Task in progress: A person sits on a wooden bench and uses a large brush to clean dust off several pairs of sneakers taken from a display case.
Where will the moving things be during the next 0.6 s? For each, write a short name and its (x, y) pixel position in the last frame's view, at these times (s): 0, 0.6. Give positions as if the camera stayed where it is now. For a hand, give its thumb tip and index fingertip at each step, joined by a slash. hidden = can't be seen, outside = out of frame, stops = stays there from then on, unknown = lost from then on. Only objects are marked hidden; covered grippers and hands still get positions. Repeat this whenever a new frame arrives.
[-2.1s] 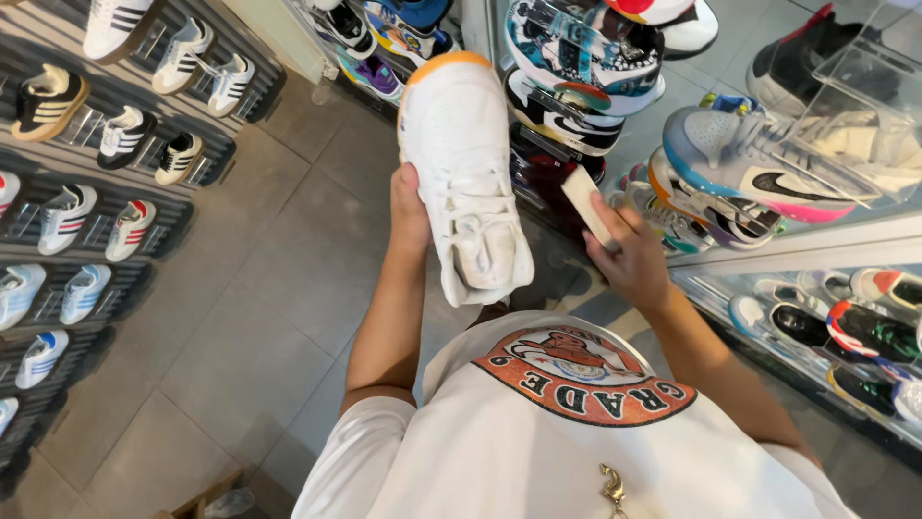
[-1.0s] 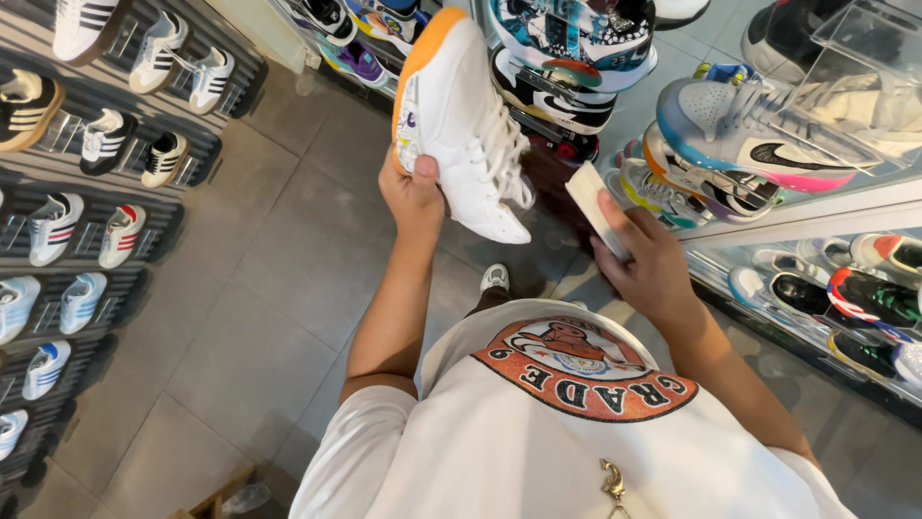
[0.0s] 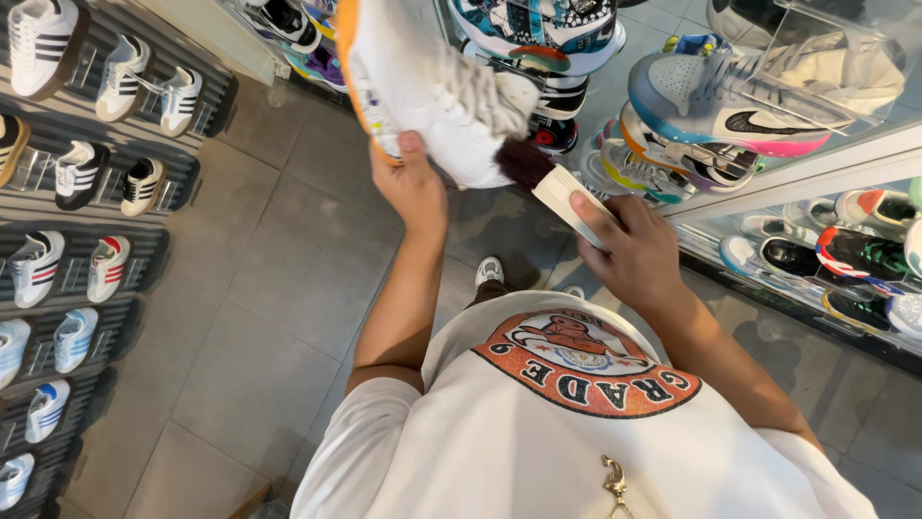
white sneaker with gum sole: (429, 87) (442, 108)
large brush with dark bristles: (559, 195) (617, 223)
left hand: (412, 140)/(395, 126) (369, 98)/(417, 69)
right hand: (585, 238)/(581, 210) (624, 262)/(633, 217)

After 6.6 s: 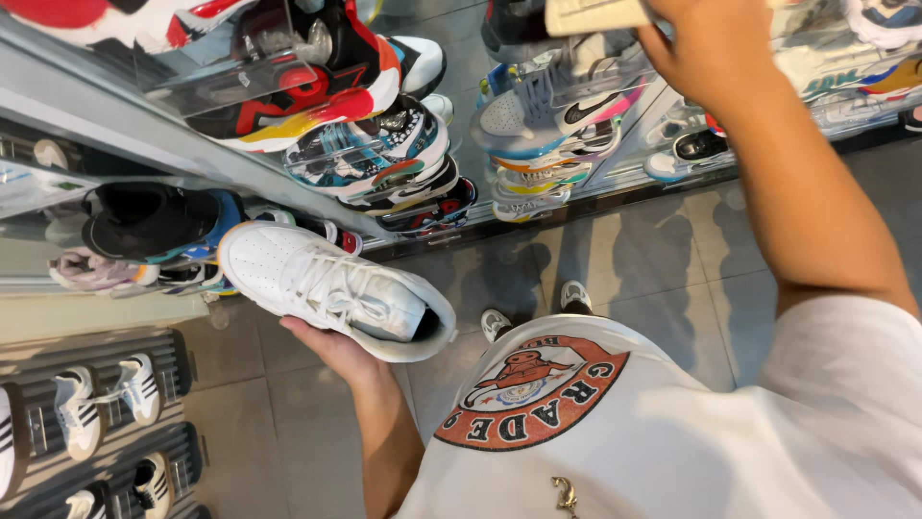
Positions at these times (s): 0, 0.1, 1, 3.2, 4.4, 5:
white sneaker with gum sole: (339, 291) (348, 287) (368, 294) (395, 299) (508, 241) (635, 126)
large brush with dark bristles: (598, 14) (603, 28) (643, 141) (608, 7) (656, 135) (760, 232)
left hand: (286, 330)/(301, 275) (294, 326)/(312, 267) (316, 335)/(322, 284) (343, 340)/(346, 293) (429, 262)/(440, 232) (520, 180)/(537, 153)

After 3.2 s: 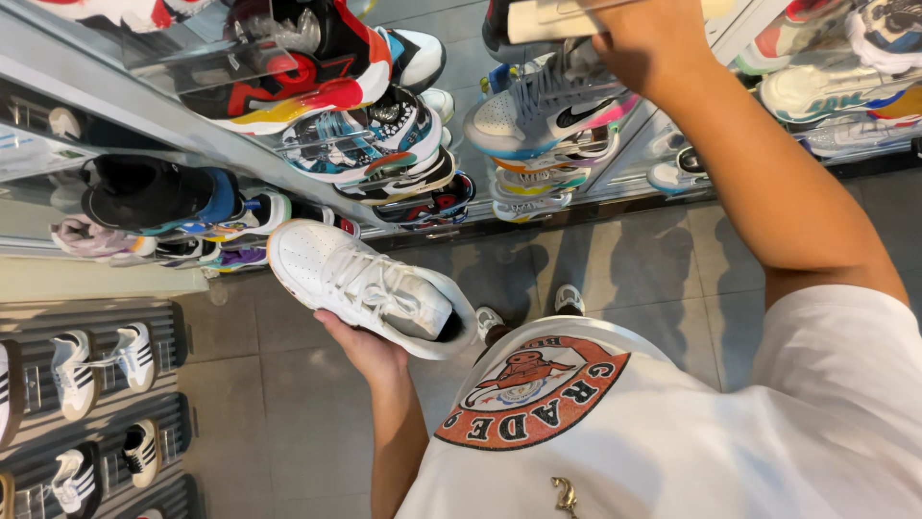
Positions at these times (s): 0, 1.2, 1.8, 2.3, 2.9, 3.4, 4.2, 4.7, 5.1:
white sneaker with gum sole: (372, 288) (471, 242) (583, 140) (683, 42) (619, 13) (592, 21) (597, 65) stops
large brush with dark bristles: (605, 17) (646, 148) (737, 253) (771, 145) (749, 51) (730, 49) (688, 127) (693, 153) (717, 222)
grey high-top with blue-pink sole: (555, 108) (555, 108) (555, 108) (555, 108) (555, 108) (555, 108) (555, 108) (596, 132) (626, 184)
left hand: (319, 324)/(330, 279) (407, 255)/(425, 227) (502, 182)/(525, 157) (647, 97)/(595, 97) (547, 66)/(544, 104) (495, 70)/(484, 70) (505, 148)/(447, 155) (544, 169)/(502, 146) (591, 260)/(516, 192)
right hand: (608, 33)/outside (630, 168)/(628, 135) (746, 272)/(731, 196) (795, 150)/(788, 115) (764, 52)/(749, 7) (749, 45)/(731, 6) (703, 118)/(669, 84) (706, 154)/(683, 131) (733, 217)/(702, 203)

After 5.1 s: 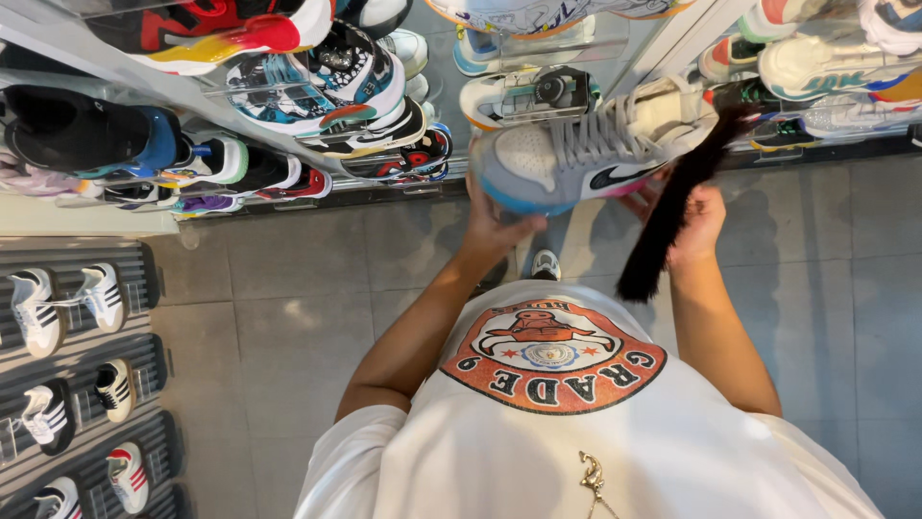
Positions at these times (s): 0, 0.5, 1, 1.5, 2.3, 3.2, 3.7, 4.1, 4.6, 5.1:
large brush with dark bristles: (684, 199) (589, 205) (406, 233) (367, 232) (415, 236) (454, 220) (484, 203) (409, 203) (444, 234) (465, 234)
grey high-top with blue-pink sole: (594, 151) (428, 193) (314, 256) (355, 282) (359, 217) (328, 234) (320, 239) (358, 236) (353, 226) (349, 232)
left hand: (546, 233)/(474, 152) (445, 245)/(358, 208) (365, 298)/(273, 271) (424, 278)/(311, 258) (397, 263)/(303, 252) (293, 282)/(265, 275) (264, 288)/(255, 272) (329, 266)/(307, 258) (272, 279)/(313, 246) (269, 279)/(303, 235)
right hand: (700, 194)/(672, 177) (603, 222)/(605, 194) (454, 259)/(429, 230) (422, 262)/(393, 216) (458, 263)/(433, 242) (489, 249)/(470, 232) (508, 228)/(488, 207) (441, 235)/(418, 212) (479, 258)/(466, 210) (487, 254)/(475, 224)

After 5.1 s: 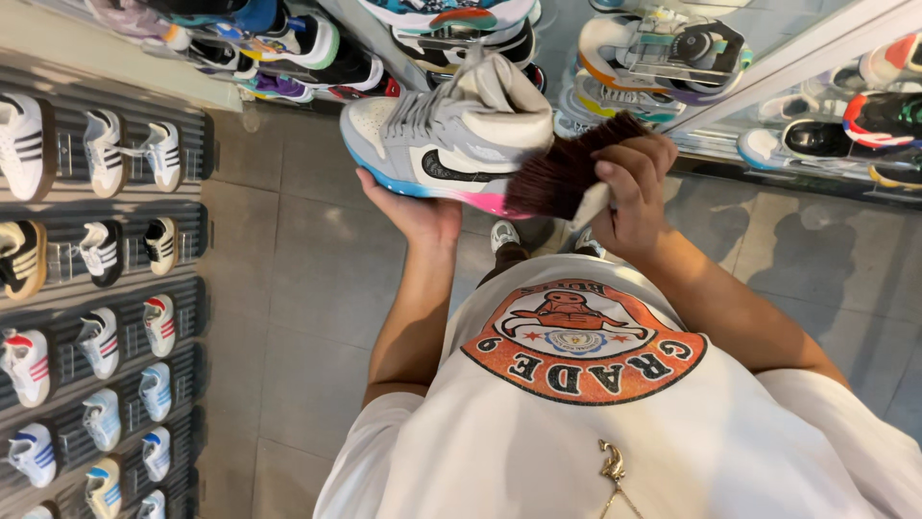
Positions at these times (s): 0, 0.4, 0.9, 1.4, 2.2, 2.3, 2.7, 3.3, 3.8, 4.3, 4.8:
large brush with dark bristles: (576, 176) (611, 147) (525, 154) (519, 148) (580, 136) (579, 159) (597, 130) (602, 140) (580, 198) (566, 184) (558, 219)
grey high-top with blue-pink sole: (449, 141) (455, 162) (480, 168) (482, 180) (472, 189) (463, 184) (464, 188) (459, 178) (455, 171) (443, 165) (452, 145)
left hand: (353, 170)/(392, 134) (378, 182)/(398, 145) (450, 178)/(454, 137) (427, 183)/(449, 149) (411, 202)/(425, 153) (408, 204)/(423, 150) (408, 214)/(413, 157) (408, 209)/(394, 151) (421, 216)/(400, 148) (397, 201)/(381, 139) (403, 187)/(407, 127)
right hand: (592, 204)/(594, 166) (632, 171)/(648, 121) (521, 167)/(507, 158) (543, 143)/(524, 128) (562, 148)/(522, 130) (546, 172)/(505, 163) (568, 146)/(512, 130) (582, 140)/(531, 112) (547, 220)/(498, 176) (549, 206)/(514, 163) (530, 235)/(489, 198)

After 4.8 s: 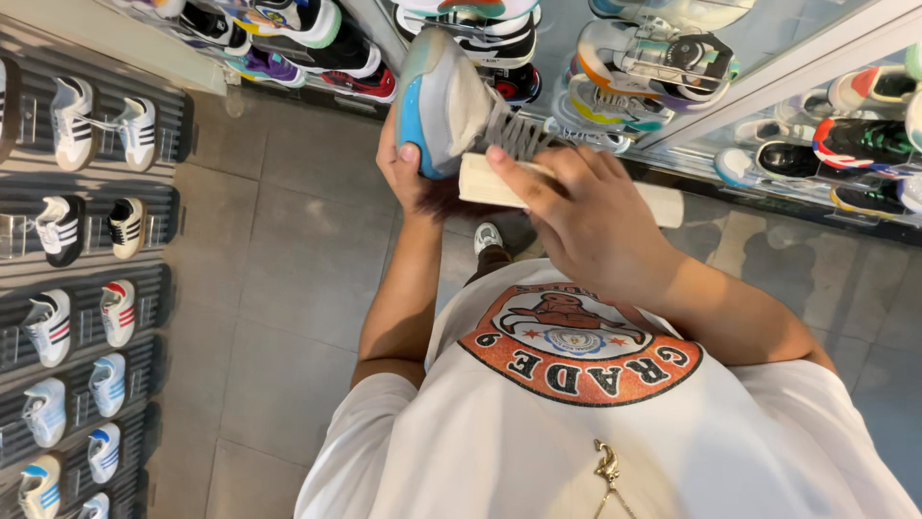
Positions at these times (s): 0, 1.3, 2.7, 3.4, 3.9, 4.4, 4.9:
large brush with dark bristles: (565, 193) (611, 102) (537, 171) (542, 169) (548, 168) (584, 167) (593, 100)
grey high-top with blue-pink sole: (461, 118) (436, 127) (410, 127) (471, 148) (460, 141) (428, 140) (514, 150)
left hand: (410, 155)/(416, 98) (347, 114)/(385, 78) (314, 110)/(353, 72) (413, 108)/(464, 98) (430, 115)/(481, 111) (387, 109)/(431, 92) (492, 138)/(481, 90)
right hand: (534, 211)/(499, 167) (618, 124)/(553, 116) (530, 189)/(524, 137) (530, 161)/(529, 99) (539, 164)/(539, 98) (598, 195)/(571, 152) (604, 139)/(633, 84)

